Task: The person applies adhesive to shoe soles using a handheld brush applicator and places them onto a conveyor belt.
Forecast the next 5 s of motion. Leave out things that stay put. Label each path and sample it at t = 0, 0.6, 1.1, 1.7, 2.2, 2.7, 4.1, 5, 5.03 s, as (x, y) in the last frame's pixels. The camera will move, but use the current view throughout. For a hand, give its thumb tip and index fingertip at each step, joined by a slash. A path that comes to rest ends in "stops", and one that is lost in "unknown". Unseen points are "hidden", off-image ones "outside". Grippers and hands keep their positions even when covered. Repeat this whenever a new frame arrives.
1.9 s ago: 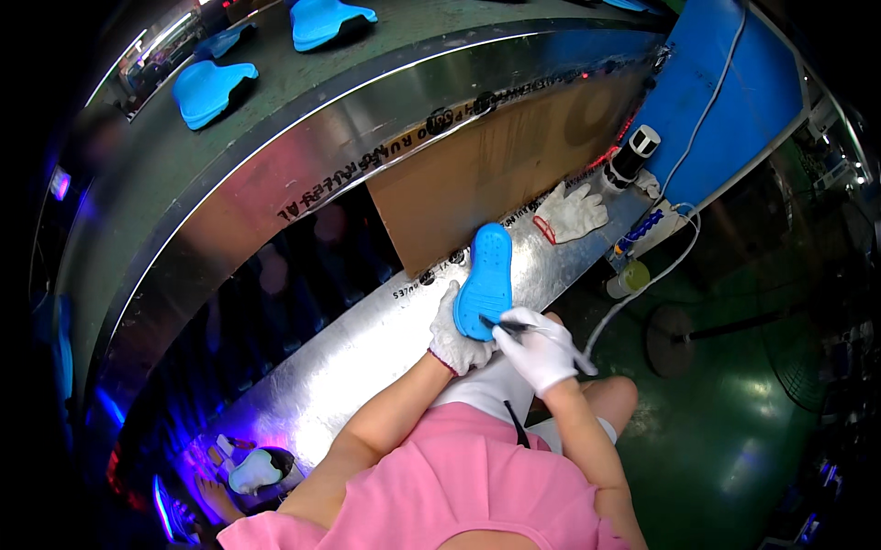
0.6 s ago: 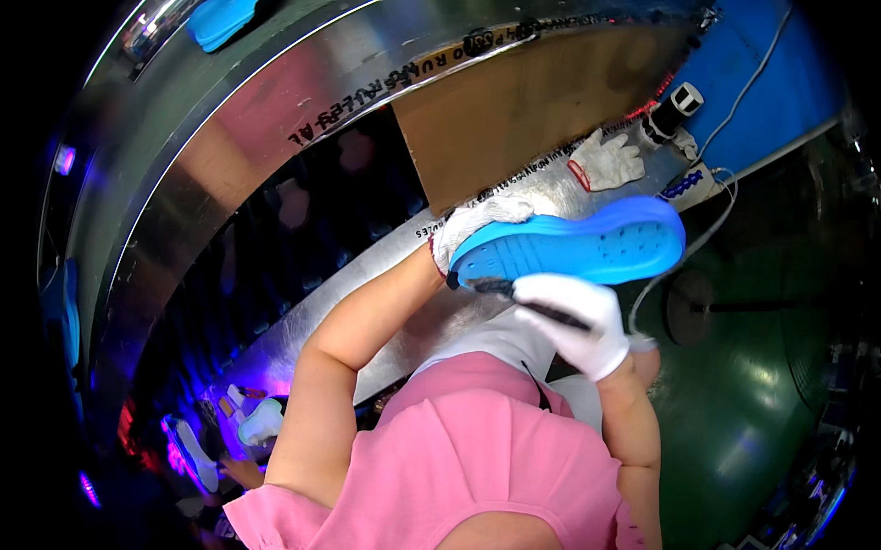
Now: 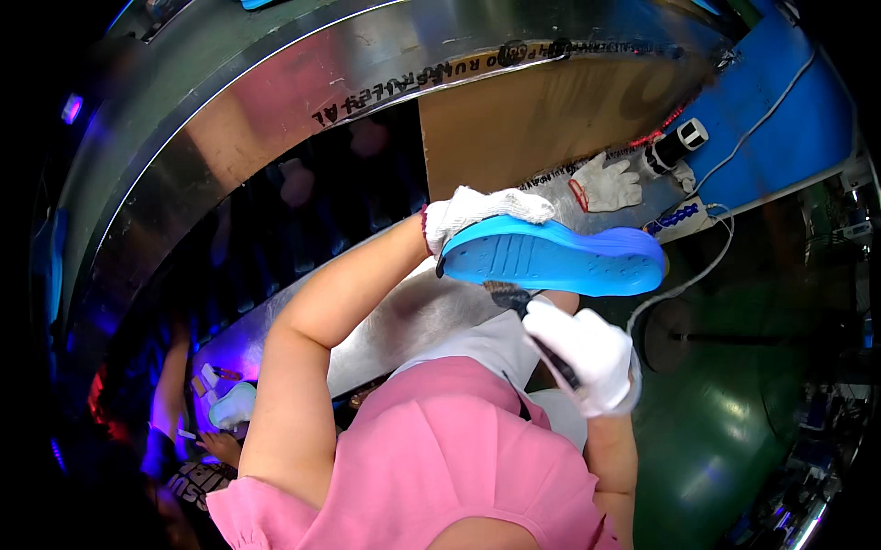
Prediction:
black brush applicator with hose: (546, 346) (584, 352) (641, 357) (608, 330) (589, 325) (598, 313) (538, 289) (516, 334) (536, 328)
blue shoe sole: (553, 258) (558, 221) (460, 225) hidden hidden hidden hidden hidden hidden
blue shoe sole: hidden hidden hidden hidden (62, 240) (72, 196) (536, 241) (544, 233) (546, 238)
left hand: (504, 231)/(532, 218) (511, 244)/(547, 197) (392, 162)/(523, 203) (71, 207)/(53, 208) (64, 262)/(61, 263) (70, 207)/(67, 204) (477, 234)/(523, 242) (483, 182)/(558, 225) (485, 182)/(557, 226)
right hand: (551, 338)/(540, 314) (569, 342)/(570, 323) (622, 375)/(639, 334) (587, 335)/(606, 309) (571, 332)/(585, 307) (584, 319)/(589, 299) (533, 273)/(542, 264) (512, 329)/(520, 310) (517, 323)/(527, 303)

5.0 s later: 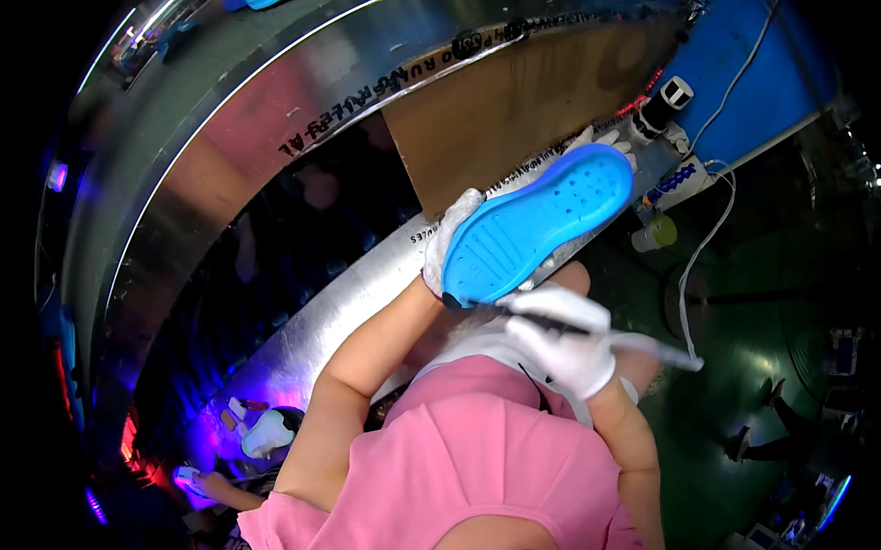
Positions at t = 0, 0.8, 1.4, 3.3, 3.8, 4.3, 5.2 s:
black brush applicator with hose: (540, 320) (557, 349) (576, 323) (536, 308) (546, 309) (603, 272) (546, 250)
blue shoe sole: (537, 227) (535, 265) (528, 231) (172, 73) stops
left hand: (465, 181)/(546, 212) (514, 224)/(530, 221) (491, 188)/(512, 176) unknown
right hand: (519, 318)/(526, 296) (535, 333)/(525, 312) (564, 320)/(551, 300) (515, 322)/(521, 293) (525, 322)/(530, 295) (586, 270)/(590, 259) (526, 248)/(534, 243)

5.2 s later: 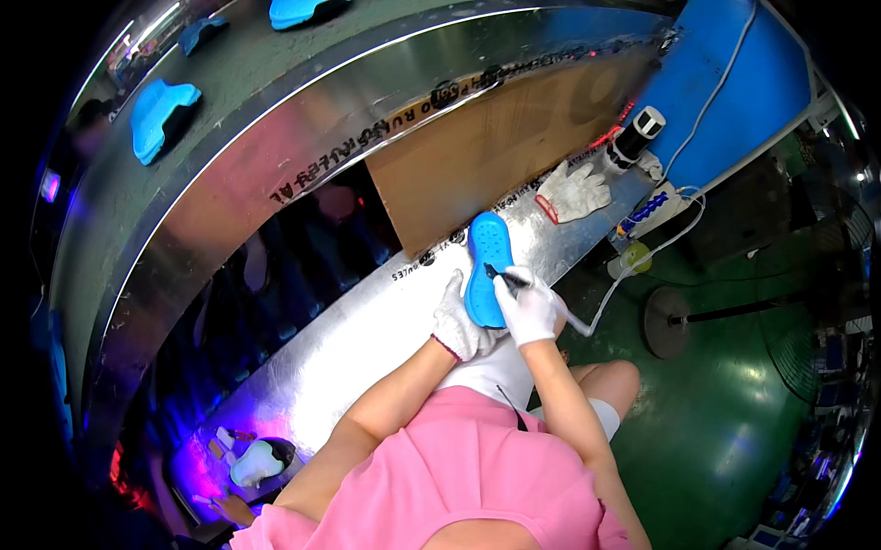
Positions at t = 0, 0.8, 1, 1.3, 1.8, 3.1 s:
black brush applicator with hose: (520, 285) (489, 353) (504, 346) (492, 354) (505, 359) (591, 363)
blue shoe sole: (487, 268) (482, 247) (484, 231) (495, 237) (534, 278) (492, 272)
left hand: (452, 271)/(500, 274) (435, 249)/(506, 254) (437, 224)/(511, 236) (450, 202)/(504, 229) (491, 261)/(509, 240) (427, 265)/(450, 255)
right hand: (501, 283)/(508, 279) (483, 345)/(490, 330) (493, 330)/(501, 314) (487, 338)/(486, 327) (500, 352)/(497, 334) (560, 364)/(578, 346)

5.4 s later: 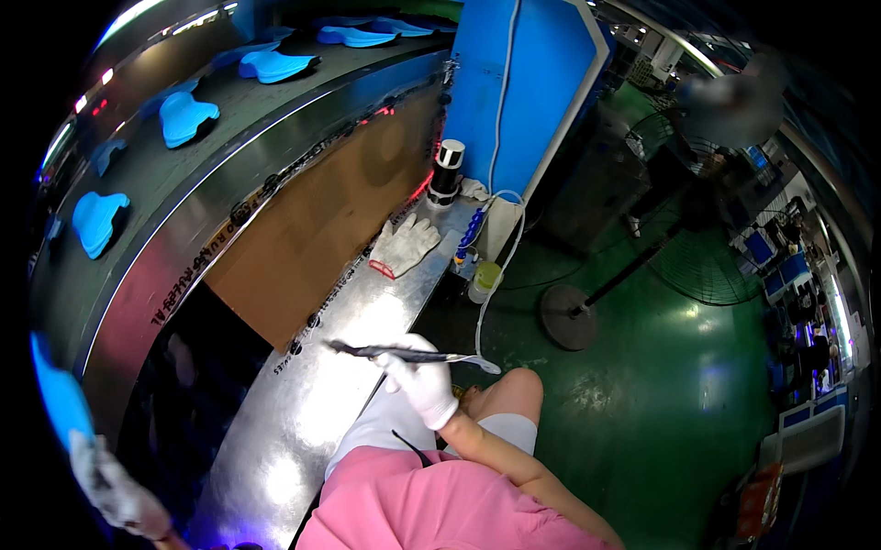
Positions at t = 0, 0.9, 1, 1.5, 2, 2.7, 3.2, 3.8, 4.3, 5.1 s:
black brush applicator with hose: (399, 355) (360, 342) (365, 372) (354, 353) (369, 360) (363, 419) (370, 416) (380, 380) (396, 404) (389, 375)
blue shoe sole: hidden (344, 342) (343, 346) (348, 343) (324, 323) (367, 350) (352, 349) (337, 333) (244, 346) (69, 304)
left hand: (101, 459)/(90, 439) (308, 351)/(342, 336) (309, 353)/(342, 335) (300, 354)/(348, 336) (272, 334)/(327, 306) (328, 312)/(349, 315) (327, 321)/(348, 312) (282, 306)/(304, 293) (154, 352)/(233, 317) (158, 192)/(141, 197)
right hand: (381, 358)/(381, 346) (342, 346)/(348, 340) (347, 375)/(350, 365) (346, 356)/(349, 346) (351, 365)/(355, 355) (362, 420)/(344, 409) (372, 413)/(349, 402) (378, 384)/(354, 381) (371, 428)/(383, 401) (374, 393)/(382, 364)

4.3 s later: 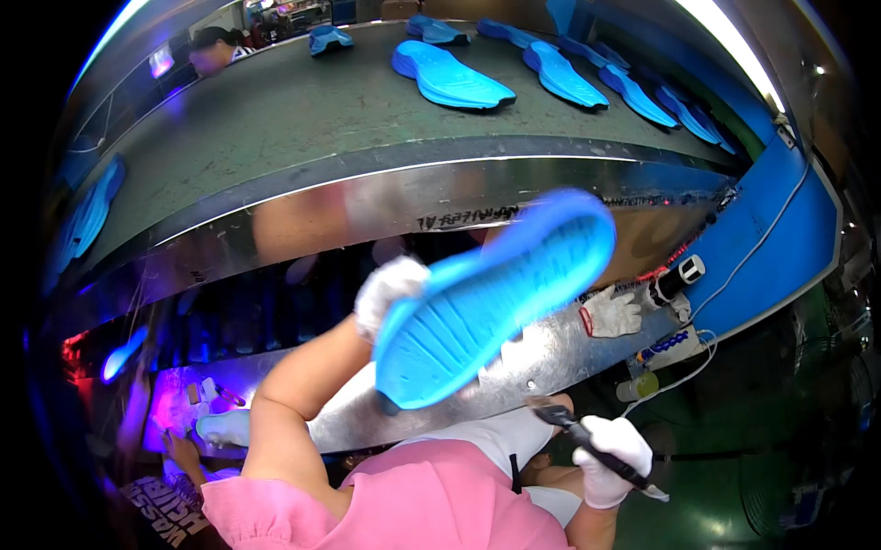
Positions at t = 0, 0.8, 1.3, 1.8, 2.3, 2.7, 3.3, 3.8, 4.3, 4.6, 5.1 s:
black brush applicator with hose: (600, 451) (592, 420) (559, 411) (547, 404) (577, 394) (610, 401) (541, 386) (582, 379) (553, 398) (547, 408) (555, 406)
blue shoe sole: (489, 302) (327, 99) stops
blue shoe sole: hidden hidden hidden hidden hidden (517, 327) (518, 346) (540, 345) (550, 339) (558, 365) (559, 365)
left hand: (420, 241)/(523, 281) (531, 111)/(487, 92) (91, 206)/(90, 202) (283, 175)/(290, 165) (368, 299)/(377, 284) (490, 411)/(499, 409) (489, 342)/(529, 354) (508, 335)/(555, 373) (505, 311)/(554, 333) (538, 318)/(560, 348) (515, 372)/(546, 338)
right hand: (560, 455)/(590, 441) (569, 425)/(591, 407) (532, 412)/(543, 392) (527, 407)/(538, 390) (560, 393)/(566, 380) (607, 396)/(612, 390) (523, 377)/(533, 372) (555, 379)/(563, 373) (533, 398)/(548, 385) (528, 408)/(534, 395) (535, 417)/(536, 400)

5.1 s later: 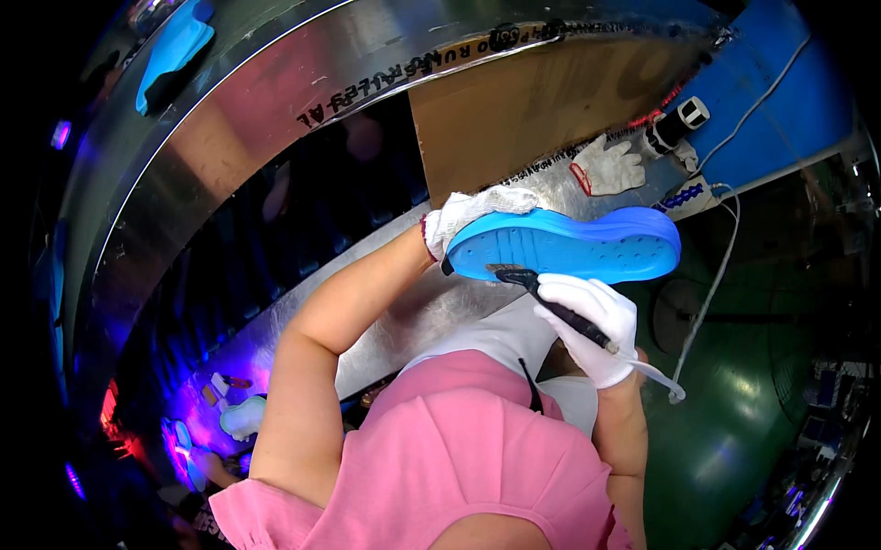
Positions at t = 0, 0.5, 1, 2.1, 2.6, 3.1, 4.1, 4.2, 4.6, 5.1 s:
black brush applicator with hose: (562, 309) (585, 315) (619, 306) (615, 320) (545, 310) (563, 294) (554, 227) (540, 229) (555, 264) (584, 274)
blue shoe sole: (562, 246) (562, 238) (551, 210) (231, 8) stops
blue shoe sole: hidden hidden hidden hidden hidden hidden (511, 225) (506, 225) (535, 239) (523, 219)
left hand: (506, 269)/(536, 221) (510, 216)/(535, 203) (516, 166)/(541, 191) unknown
right hand: (540, 326)/(536, 306) (575, 325)/(569, 307) (610, 320)/(606, 293) (611, 337)/(618, 306) (528, 316)/(537, 292) (539, 298)/(546, 275) (542, 222)/(544, 230) (529, 228)/(534, 229) (542, 266)/(552, 256) (540, 286)/(552, 275)

